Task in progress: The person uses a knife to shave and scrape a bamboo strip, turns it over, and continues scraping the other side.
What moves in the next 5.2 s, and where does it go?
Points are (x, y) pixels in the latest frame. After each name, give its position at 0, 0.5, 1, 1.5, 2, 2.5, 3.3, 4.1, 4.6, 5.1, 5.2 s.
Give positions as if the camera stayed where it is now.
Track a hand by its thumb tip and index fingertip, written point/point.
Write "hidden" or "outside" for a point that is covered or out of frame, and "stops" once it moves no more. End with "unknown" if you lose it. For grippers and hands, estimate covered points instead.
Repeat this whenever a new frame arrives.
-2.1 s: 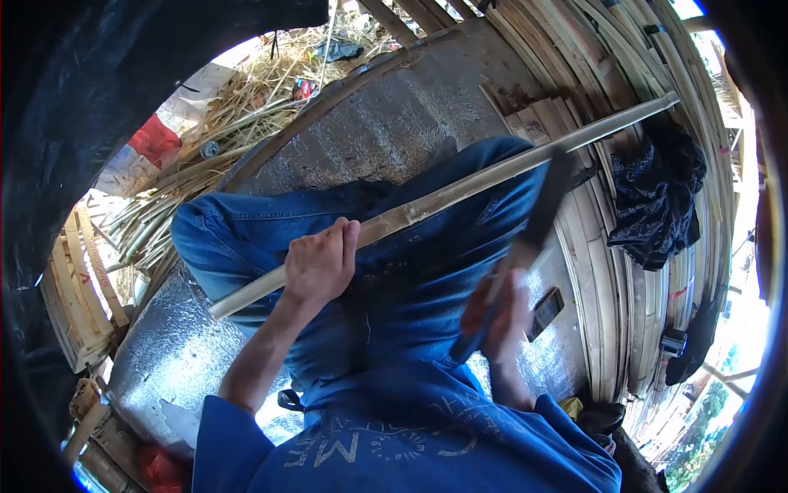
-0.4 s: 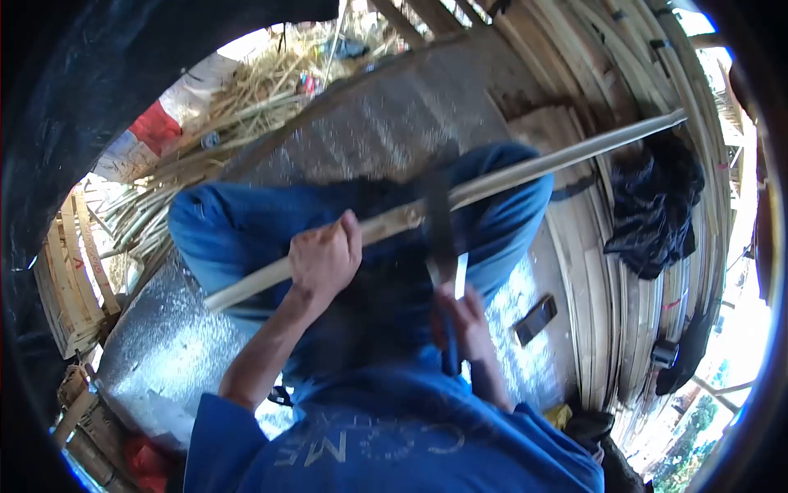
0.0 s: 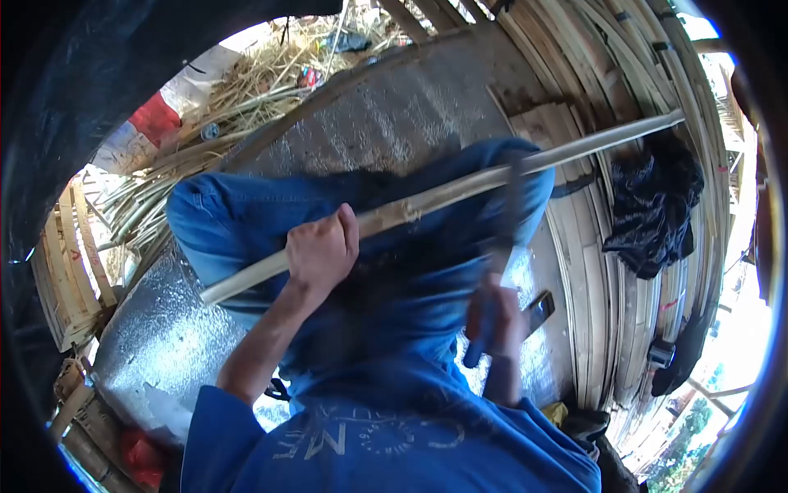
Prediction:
long bamboo strip: (443, 196) (444, 195) (443, 197) (439, 207) (441, 210) (442, 212) (442, 217) (440, 224) stops
broad-bladed knife: (499, 256) (608, 266) (442, 251) (501, 261) (604, 283) (428, 261) (426, 265) (431, 273) (507, 265) (470, 265) (510, 251)
left hand: (348, 201)/(340, 226) (350, 208)/(343, 235) (350, 208)/(343, 239) (352, 219)/(342, 246) (355, 214)/(348, 242) (352, 216)/(345, 245) (353, 220)/(344, 249) (351, 218)/(343, 246) (352, 224)/(344, 251) (361, 223)/(352, 242) (369, 228)/(358, 234)
right hand: (500, 280)/(487, 286) (565, 280)/(536, 276) (477, 283)/(471, 286) (496, 284)/(474, 291) (589, 308)/(550, 306) (418, 283)/(420, 294) (420, 288)/(416, 291) (422, 295)/(425, 299) (502, 281)/(480, 301) (463, 288)/(460, 285) (498, 271)/(488, 273)

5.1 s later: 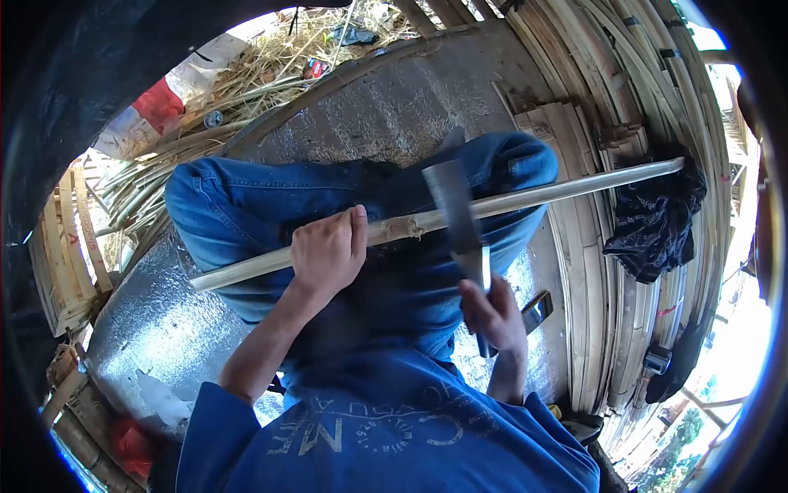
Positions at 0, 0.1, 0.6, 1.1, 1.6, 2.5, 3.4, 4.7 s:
long bamboo strip: (441, 218) (443, 218) (448, 216) (443, 219) (434, 221) (436, 218) (443, 217) (467, 189)
broad-bladed knife: (472, 259) (512, 246) (500, 237) (499, 273) (511, 280) (504, 266) (482, 211) (505, 214)
left hand: (363, 211)/(352, 231) (371, 216)/(359, 222) (417, 237)/(418, 226) (389, 246)/(375, 219) (372, 248)/(344, 241) (372, 247)/(343, 241) (415, 237)/(420, 226) (394, 211)/(355, 210)
right hand: (463, 281)/(460, 279) (500, 265)/(489, 267) (494, 256)/(485, 265) (505, 289)/(494, 287) (520, 298)/(523, 305) (503, 281)/(515, 298) (477, 219)/(461, 227) (508, 236)/(491, 222)

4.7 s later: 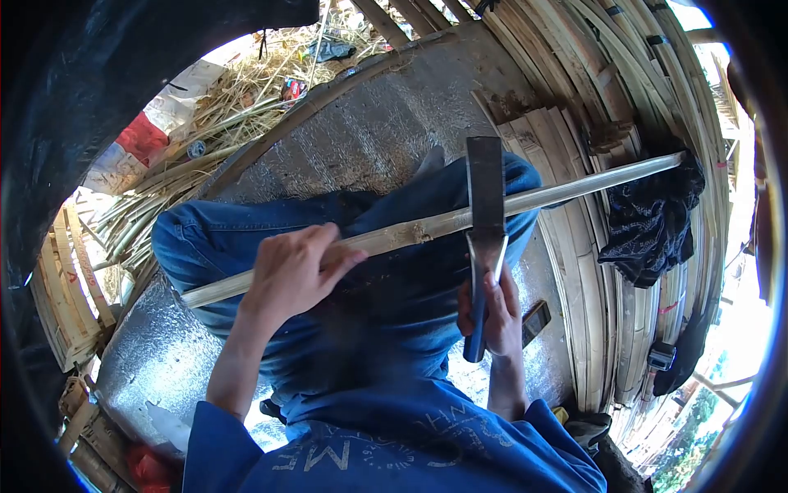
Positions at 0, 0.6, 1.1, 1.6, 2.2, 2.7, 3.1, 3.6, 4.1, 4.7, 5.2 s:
long bamboo strip: (443, 224) (439, 231) (438, 237) (434, 240) (434, 241) (436, 247) (430, 248) (418, 251) (421, 248) (420, 251) (417, 254)
broad-bladed knife: (486, 246) (456, 291) (545, 288) (612, 313) (503, 300) (422, 287) (446, 298) (475, 290) (544, 306) (426, 294) (476, 286)
left hand: (367, 257)/(330, 255) (309, 234)/(300, 265) (304, 234)/(297, 263) (305, 238)/(298, 268) (305, 238)/(299, 271) (303, 240)/(297, 271) (305, 237)/(299, 270) (310, 238)/(303, 269) (322, 243)/(310, 272) (314, 243)/(304, 274) (311, 248)/(304, 279)
right hand: (489, 271)/(473, 254) (446, 316)/(441, 313) (527, 313)/(508, 316) (601, 328)/(569, 324) (481, 332)/(475, 313) (435, 313)/(434, 310) (450, 317)/(443, 310) (468, 323)/(456, 315) (506, 324)/(496, 300) (429, 321)/(430, 315) (466, 318)/(455, 308)

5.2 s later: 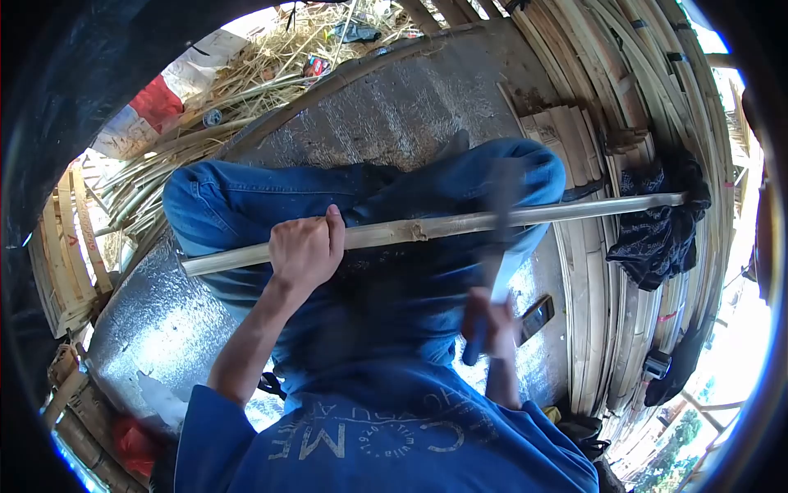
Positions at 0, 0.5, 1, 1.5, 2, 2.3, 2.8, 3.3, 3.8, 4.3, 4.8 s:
long bamboo strip: (443, 227) (445, 225) (447, 226) (399, 236) (399, 236) (430, 231) (439, 228) (436, 227) (432, 229) (419, 226) (436, 230)
broad-bladed knife: (496, 265) (566, 271) (603, 271) (578, 256) (577, 254) (572, 250) (473, 271) (430, 275) (443, 276) (436, 266) (413, 281)
left hand: (336, 212)/(324, 245) (336, 209)/(323, 240) (311, 202)/(314, 223) (313, 243)/(346, 262) (334, 244)/(337, 251) (330, 247)/(327, 275) (299, 221)/(287, 250) (293, 218)/(288, 245) (294, 219)/(288, 243) (282, 221)/(275, 245) (253, 219)/(252, 241)
right hand: (485, 296)/(473, 286) (537, 297)/(521, 299) (577, 289)/(559, 288) (566, 272)/(548, 266) (562, 270)/(545, 264) (555, 269)/(539, 259) (476, 286)/(453, 294) (432, 291)/(425, 299) (433, 295)/(427, 300) (436, 295)/(430, 286) (409, 317)/(423, 269)

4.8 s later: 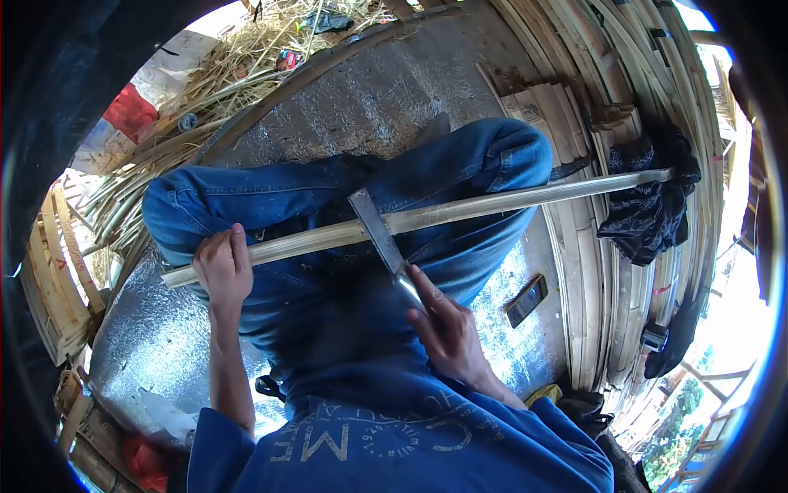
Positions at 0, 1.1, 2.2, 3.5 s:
long bamboo strip: (421, 218) (410, 220) (385, 203) (353, 200)
broad-bladed knife: (401, 274) (390, 267) (493, 229) (395, 269)
left hand: (233, 224)/(234, 247) (239, 227)/(239, 249) (201, 215)/(204, 241) (268, 187)/(265, 216)
right hand: (400, 311)/(410, 261) (391, 306)/(394, 262) (480, 259)/(492, 214) (395, 280)/(392, 279)

